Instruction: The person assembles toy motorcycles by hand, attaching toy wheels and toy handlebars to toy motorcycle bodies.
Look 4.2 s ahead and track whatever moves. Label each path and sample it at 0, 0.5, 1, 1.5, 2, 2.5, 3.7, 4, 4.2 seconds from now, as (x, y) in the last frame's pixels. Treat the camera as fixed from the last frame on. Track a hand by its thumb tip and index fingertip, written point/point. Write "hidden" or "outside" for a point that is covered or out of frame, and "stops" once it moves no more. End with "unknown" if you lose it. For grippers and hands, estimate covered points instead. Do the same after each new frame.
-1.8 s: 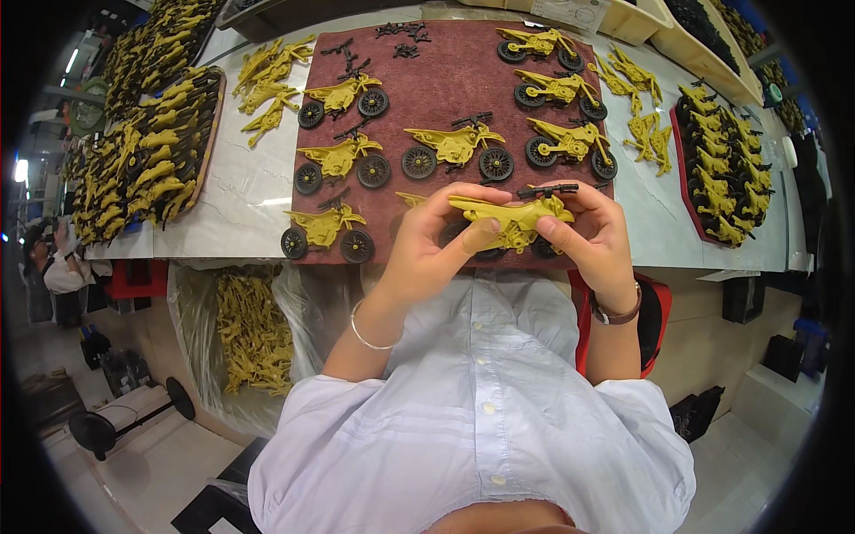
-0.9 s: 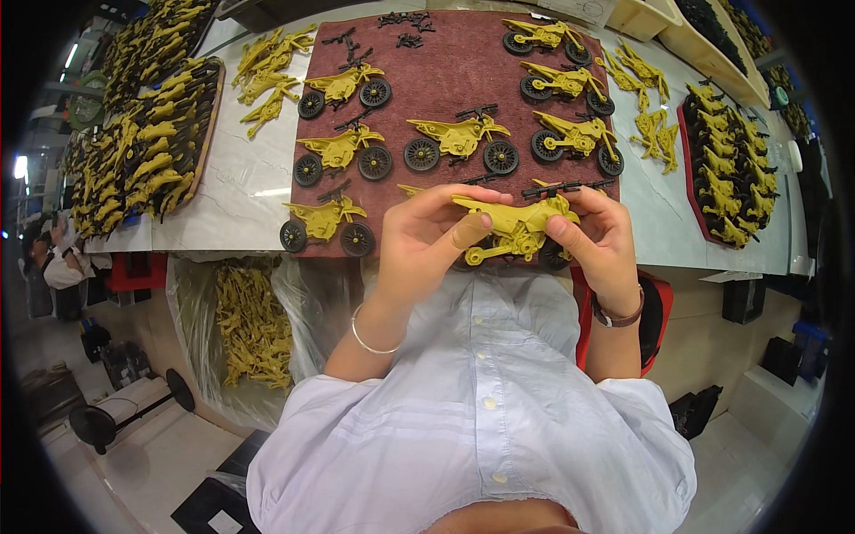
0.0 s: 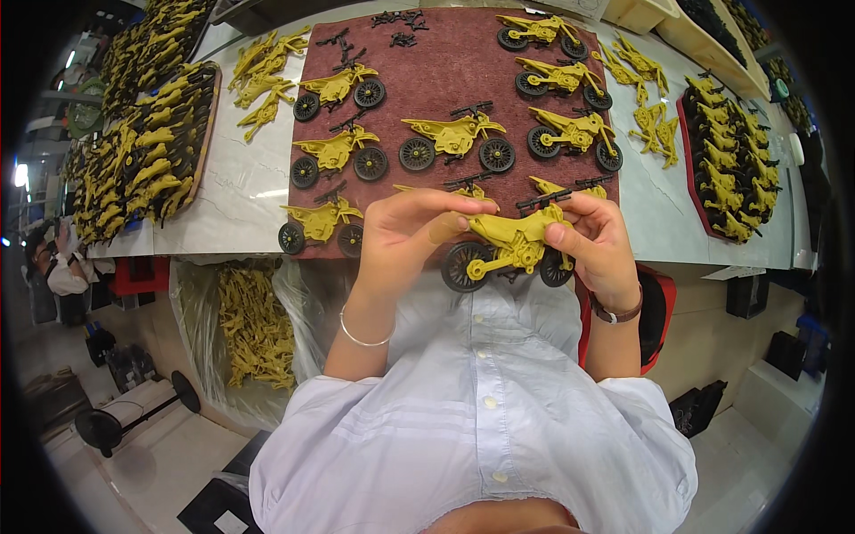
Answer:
yellow toy motorcycle: (516, 239) (524, 193) (523, 202) (527, 208) (525, 210) (521, 212) (538, 209) stops
left hand: (457, 218)/(476, 204) (498, 236)/(503, 215) (491, 234)/(493, 226) (499, 243)/(492, 233) (496, 234)/(489, 217) (492, 242)/(488, 207) (504, 237)/(502, 218) (505, 234)/(503, 214) (499, 233)/(500, 211)
right hand: (548, 231)/(537, 206) (551, 215)/(560, 193) (536, 236)/(556, 204) (531, 244)/(542, 201) (534, 240)/(536, 201) (530, 240)/(531, 202) stops

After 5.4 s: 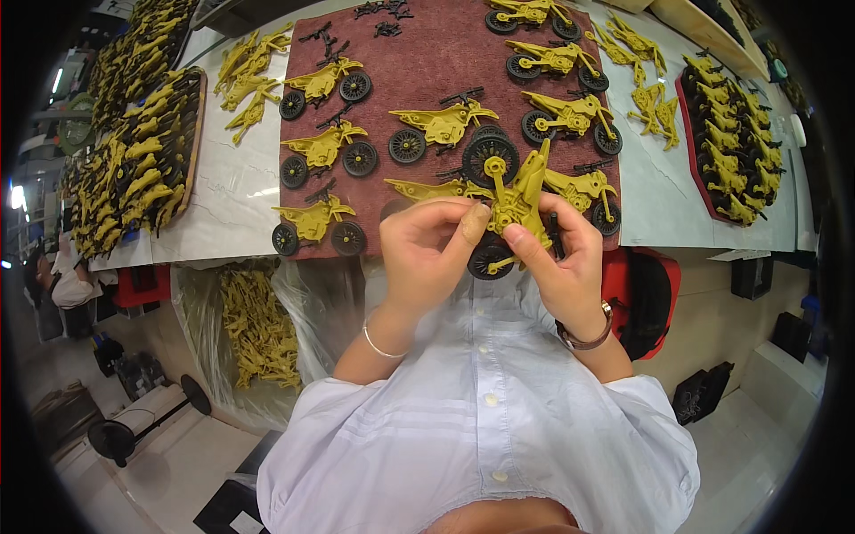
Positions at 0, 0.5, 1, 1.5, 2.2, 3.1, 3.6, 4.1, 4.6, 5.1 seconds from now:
yellow toy motorcycle: (517, 204) (520, 208) (518, 208) (507, 216) (492, 239) (495, 241) (493, 243) (394, 134) (431, 45) (433, 49)
yellow plastic motorcycle body half: (667, 120) (667, 120) (667, 120) (667, 120) (667, 120) (667, 120) (667, 120) (667, 120) (678, 152) (675, 162)
left hand: (484, 218)/(482, 213) (481, 237)/(484, 221) (482, 243)/(483, 223) (475, 228)/(473, 185) (462, 241)/(449, 199) (493, 269)/(489, 220) (480, 244)/(487, 198) (416, 160)/(400, 110) (422, 54)/(422, 25) (394, 131)/(397, 115)
right hand: (507, 233)/(511, 204) (513, 233)/(516, 206) (510, 237)/(512, 208) (500, 245)/(504, 210) (496, 262)/(501, 213) (511, 268)/(527, 202) (554, 242)/(562, 153) (645, 141)/(661, 120) (660, 166)/(677, 153) (671, 180)/(680, 179)

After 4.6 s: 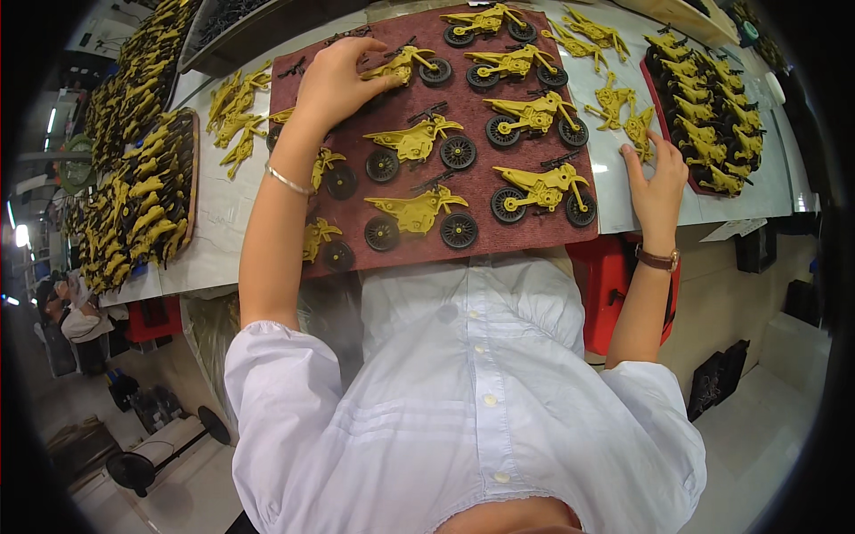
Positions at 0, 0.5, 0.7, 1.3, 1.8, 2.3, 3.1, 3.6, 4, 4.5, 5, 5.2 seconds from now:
yellow toy motorcycle: (417, 140) (416, 146) (420, 141) (442, 131) (421, 124) (483, 187) (483, 211) (495, 237) (494, 192) (494, 203) stops
yellow plastic motorcycle body half: (640, 132) (638, 142) (637, 148) (637, 151) (639, 151) (447, 170) (442, 202) (457, 227) (457, 177) (469, 188) stops
left hand: (390, 77)/(387, 50) (371, 152)/(373, 137) (385, 137)/(382, 132) (412, 125)/(418, 116) (393, 112)/(400, 116) (401, 150)/(453, 158) (470, 215)/(469, 190) (481, 241)/(481, 211) (473, 238)/(472, 210) (467, 235)/(468, 218) stops
right hand: (635, 151)/(651, 135) (648, 163)/(659, 161) (652, 168)/(662, 166) (651, 172)/(660, 171) (652, 172)/(660, 171) (555, 185)/(564, 158) (517, 219)/(516, 195) (517, 239)/(517, 202) (522, 212)/(529, 183) (505, 239)/(505, 201) stops

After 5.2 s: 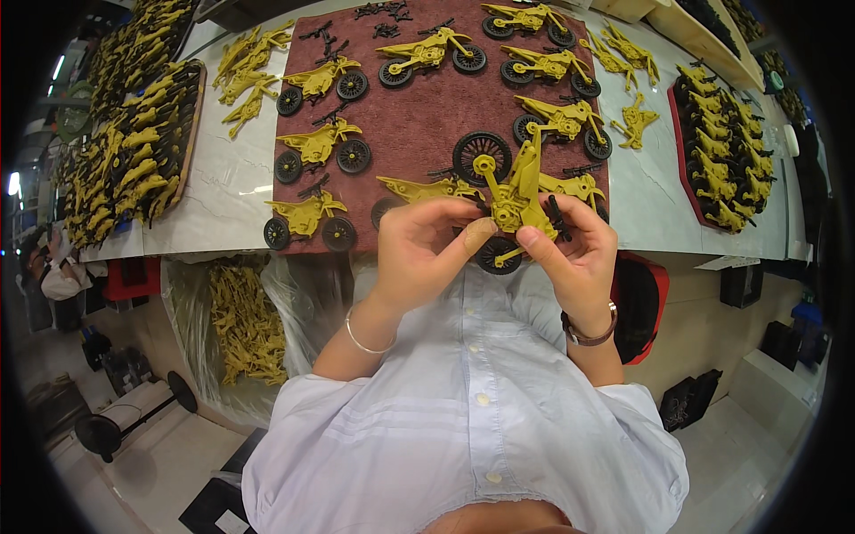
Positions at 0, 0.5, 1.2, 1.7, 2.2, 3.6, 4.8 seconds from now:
yellow toy motorcycle: (516, 203) (517, 203) (513, 203) (513, 201) (506, 206) (497, 209) (476, 221)
yellow plastic motorcycle body half: (525, 186) (526, 185) (521, 185) (522, 183) (513, 188) (505, 189) (467, 210)
left hand: (483, 232)/(484, 214) (478, 230)/(482, 214) (481, 235)/(480, 215) (458, 218)/(454, 189) (459, 226)/(471, 203) (455, 222)/(462, 227) (437, 205)/(427, 174)
right hand: (522, 239)/(529, 200) (526, 235)/(533, 197) (520, 236)/(523, 200) (523, 231)/(525, 197) (519, 233)/(520, 200) (510, 241)/(511, 204) (496, 260)/(512, 183)

